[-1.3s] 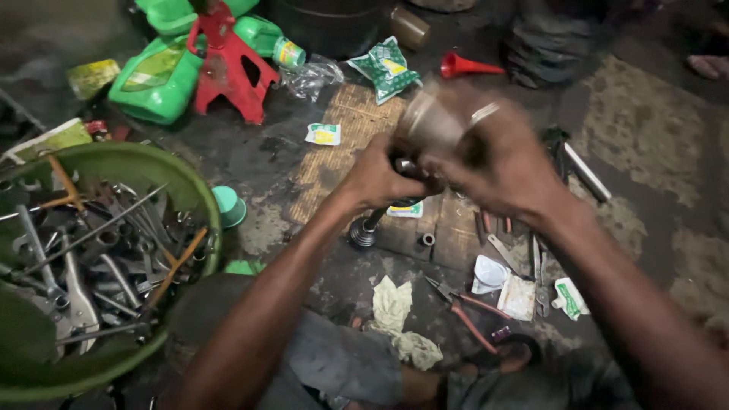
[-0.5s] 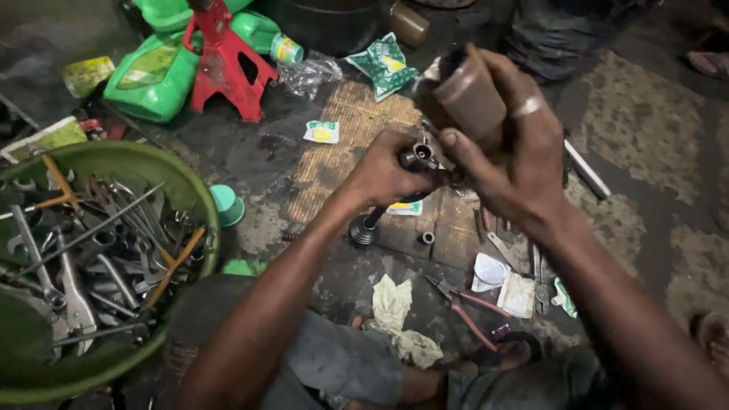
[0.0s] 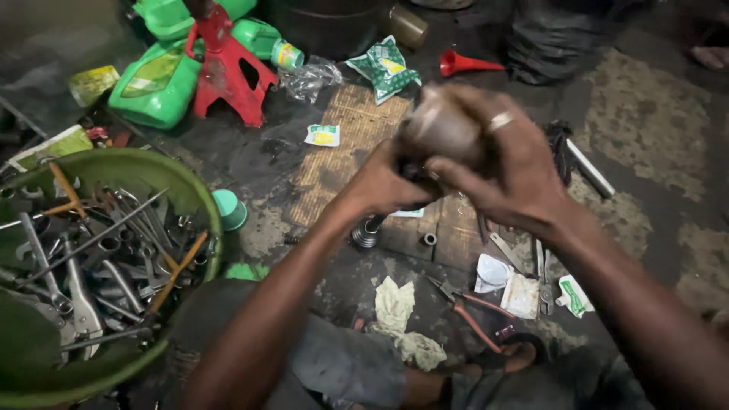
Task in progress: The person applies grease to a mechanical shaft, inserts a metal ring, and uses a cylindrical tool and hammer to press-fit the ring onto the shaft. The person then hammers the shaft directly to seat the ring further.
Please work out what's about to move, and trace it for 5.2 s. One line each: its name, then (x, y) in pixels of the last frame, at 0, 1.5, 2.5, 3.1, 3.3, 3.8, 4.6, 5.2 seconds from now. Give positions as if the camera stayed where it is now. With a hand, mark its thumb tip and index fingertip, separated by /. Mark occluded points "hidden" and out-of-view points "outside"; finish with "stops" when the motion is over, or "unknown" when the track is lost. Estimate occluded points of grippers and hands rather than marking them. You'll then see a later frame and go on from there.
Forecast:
axle shaft with black rubber boots: (378, 216) (410, 215) (411, 202) (395, 215) (403, 203) (379, 230) (380, 226) (397, 204)
cylindrical metal joint housing: (447, 130) (462, 210) (470, 199) (443, 181) (485, 135) (425, 179) (421, 170) (477, 133)
left hand: (442, 191)/(443, 154) (437, 244)/(449, 213) (439, 229)/(442, 206) (427, 233)/(431, 183) (431, 237)/(437, 201) (425, 221)/(430, 174) (426, 218)/(427, 174) (429, 222)/(435, 190)
right hand: (433, 170)/(447, 92) (451, 224)/(464, 196) (462, 214)/(472, 186) (450, 219)/(446, 140) (449, 194)/(474, 115) (425, 217)/(431, 134) (435, 210)/(437, 133) (446, 174)/(484, 98)

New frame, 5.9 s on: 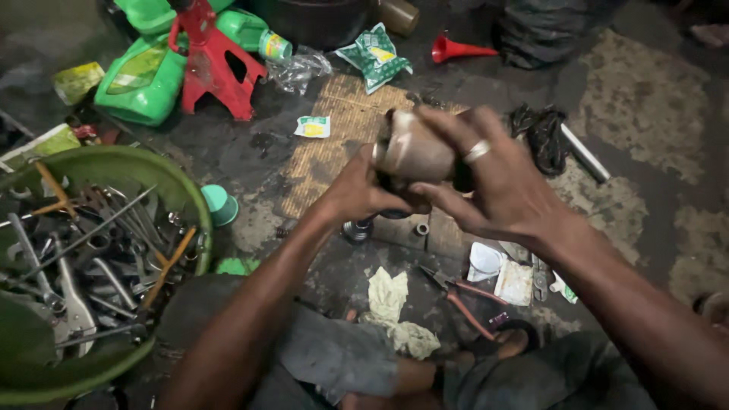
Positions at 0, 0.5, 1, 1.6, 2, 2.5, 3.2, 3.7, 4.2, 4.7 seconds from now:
axle shaft with black rubber boots: (374, 216) (389, 193) (389, 192) (370, 221) (392, 200) (404, 187) (387, 160) (373, 170) (376, 176) (375, 177)
cylindrical metal joint housing: (421, 151) (441, 133) (478, 95) (409, 166) (485, 173) (470, 207) (482, 216) (477, 208) (482, 102) (444, 109)
left hand: (417, 212)/(424, 174) (418, 215)/(425, 177) (422, 211)/(425, 178) (414, 212)/(420, 165) (421, 233)/(426, 200) (437, 215)/(442, 180) (421, 106)/(413, 68) (401, 105)/(381, 80) (409, 120)/(401, 87) (396, 133)/(403, 88)
right hand: (423, 192)/(427, 110) (441, 179)/(454, 95) (450, 149)/(496, 54) (419, 208)/(412, 128) (477, 187)/(493, 153) (471, 214)/(473, 201) (497, 202)/(474, 218) (475, 210)/(471, 218) (460, 143)/(503, 61) (452, 148)/(462, 74)

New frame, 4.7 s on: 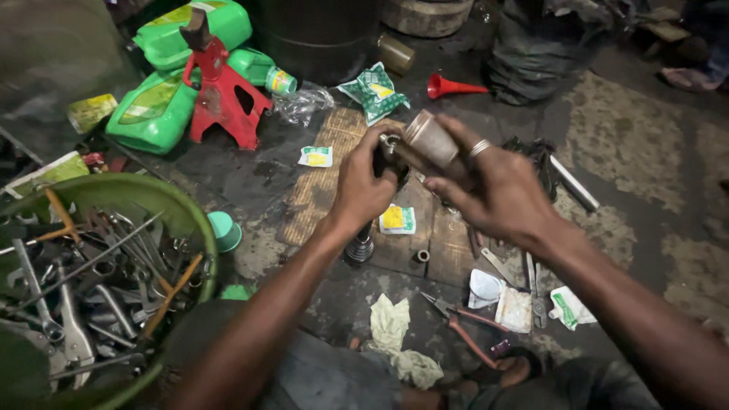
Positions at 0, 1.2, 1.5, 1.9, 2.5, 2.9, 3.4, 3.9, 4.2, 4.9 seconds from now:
axle shaft with black rubber boots: (372, 207) (370, 219) (370, 218) (376, 216) (400, 213) (403, 223) (405, 221) (397, 211) (392, 217) (376, 224)
cylindrical metal joint housing: (435, 148) (411, 135) (415, 132) (418, 133) (460, 256) (458, 259) (451, 268) (474, 216) (502, 126) (438, 140)
left hand: (392, 168)/(399, 129) (400, 168)/(401, 148) (393, 176)/(400, 151) (404, 176)/(408, 156) (427, 233)/(431, 208) (426, 243)/(437, 220) (433, 236)/(442, 211) (421, 218)/(430, 188) (423, 217)/(433, 181) (414, 203)/(417, 178)
right hand: (443, 183)/(450, 119) (419, 155)/(437, 79) (417, 159)/(436, 86) (422, 174)/(435, 101) (458, 269)/(470, 237) (453, 270)/(472, 244) (447, 278)/(467, 262) (486, 208)/(471, 204) (479, 162)/(501, 124) (408, 186)/(439, 131)

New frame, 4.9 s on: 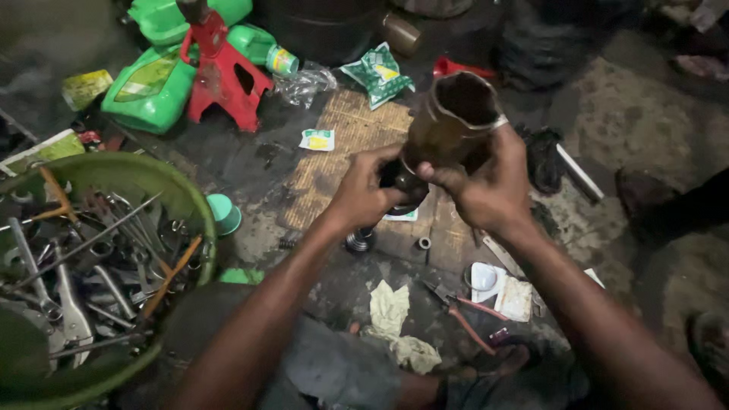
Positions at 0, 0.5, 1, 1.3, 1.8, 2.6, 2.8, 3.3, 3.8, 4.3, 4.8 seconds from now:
axle shaft with black rubber boots: (382, 212) (384, 208) (385, 215) (411, 228) (416, 231) (473, 198) (480, 187) (464, 195) (458, 207) (438, 221) (402, 222)
cylindrical metal joint housing: (450, 125) (447, 121) (450, 121) (454, 124) (439, 118) (548, 114) (545, 106) (527, 97) (528, 116) (473, 121) (421, 118)
hammer with steel handle: (576, 170) (576, 170) (576, 170) (576, 170) (576, 170) (578, 175) (567, 171) (561, 176) (559, 178) (556, 171) (544, 159)
left hand: (421, 191)/(424, 165) (421, 187)/(423, 165) (423, 193)/(426, 161) (478, 163)/(442, 75) (475, 128)/(456, 90) (569, 135)/(551, 99) (561, 132)/(546, 94) (548, 124)/(531, 88) (545, 144)/(532, 107) (506, 139)/(485, 104) (457, 142)/(435, 93)
right hand: (417, 172)/(450, 116) (417, 165)/(445, 112) (424, 167)/(446, 118) (427, 166)/(434, 115) (479, 195)/(476, 181) (581, 209)/(588, 197) (568, 210)/(583, 196) (555, 211)/(574, 195) (557, 191)/(561, 196) (534, 186)/(532, 190) (521, 195)/(525, 170)

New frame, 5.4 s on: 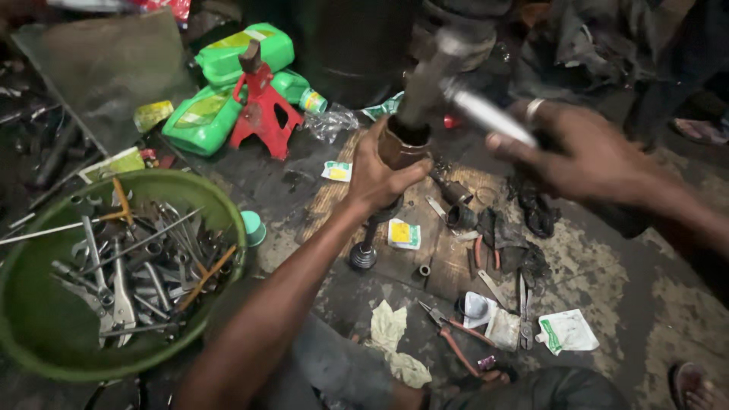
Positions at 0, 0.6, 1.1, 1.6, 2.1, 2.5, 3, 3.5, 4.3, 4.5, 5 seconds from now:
axle shaft with black rubber boots: (374, 224) (374, 227) (378, 231) (376, 230) (377, 231) (382, 234) (378, 225) (376, 225) (390, 232) (386, 234) (403, 238)
cylindrical metal joint housing: (403, 146) (406, 147) (416, 150) (419, 151) (415, 145) (426, 151) (416, 144) (405, 142) (374, 174) (328, 201) (344, 209)
hammer with steel handle: (490, 117) (499, 81) (491, 103) (487, 112) (546, 122) (548, 107) (504, 147) (475, 214) (447, 252) stops
left hand: (428, 168)/(414, 130) (433, 171)/(420, 135) (437, 173)/(424, 139) (438, 176)/(428, 141) (430, 167)/(420, 133) (439, 169)/(428, 131) (430, 171)/(415, 121) (420, 156)/(405, 126) (350, 145)/(364, 147) (321, 179)/(322, 184) (353, 226)/(325, 203)
right hand: (492, 145)/(517, 127) (490, 111)/(511, 104) (487, 121)/(508, 103) (489, 130)/(510, 122) (525, 150)/(540, 121) (521, 139)/(534, 122) (503, 173)/(534, 173) (464, 228)/(486, 232) (390, 214)/(397, 174) (390, 219)/(395, 190) (401, 242)/(411, 212)

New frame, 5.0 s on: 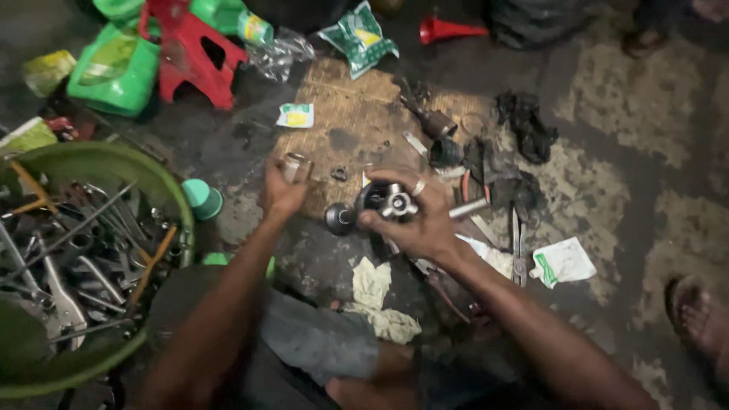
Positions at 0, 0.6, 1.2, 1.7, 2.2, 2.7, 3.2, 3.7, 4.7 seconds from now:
axle shaft with black rubber boots: (364, 211) (382, 207) (384, 202) (337, 200) (338, 203) (329, 195) (338, 203) (325, 200) (300, 198)
cylindrical metal joint housing: (294, 171) (298, 183) (306, 188) (306, 188) (306, 188) (306, 188) (306, 188) (306, 188) hidden
hammer with steel handle: (465, 210) (465, 210) (465, 210) (465, 210) (465, 210) (465, 210) (465, 210) (465, 210) (481, 221)
left hand: (317, 182)/(279, 158) (314, 190)/(282, 167) (390, 213)/(388, 192) (368, 212)/(352, 205) (360, 212)/(350, 205) (353, 204)/(338, 206) (353, 217)/(340, 204) (356, 213)/(339, 206) (335, 201)/(320, 196)
right hand: (364, 216)/(372, 175) (388, 217)/(401, 178) (432, 189)/(449, 164) (448, 230)/(441, 196) (446, 229)/(435, 206) (440, 223)/(431, 213) (435, 222)/(426, 208) (439, 211)/(428, 209) (478, 186)/(460, 210)

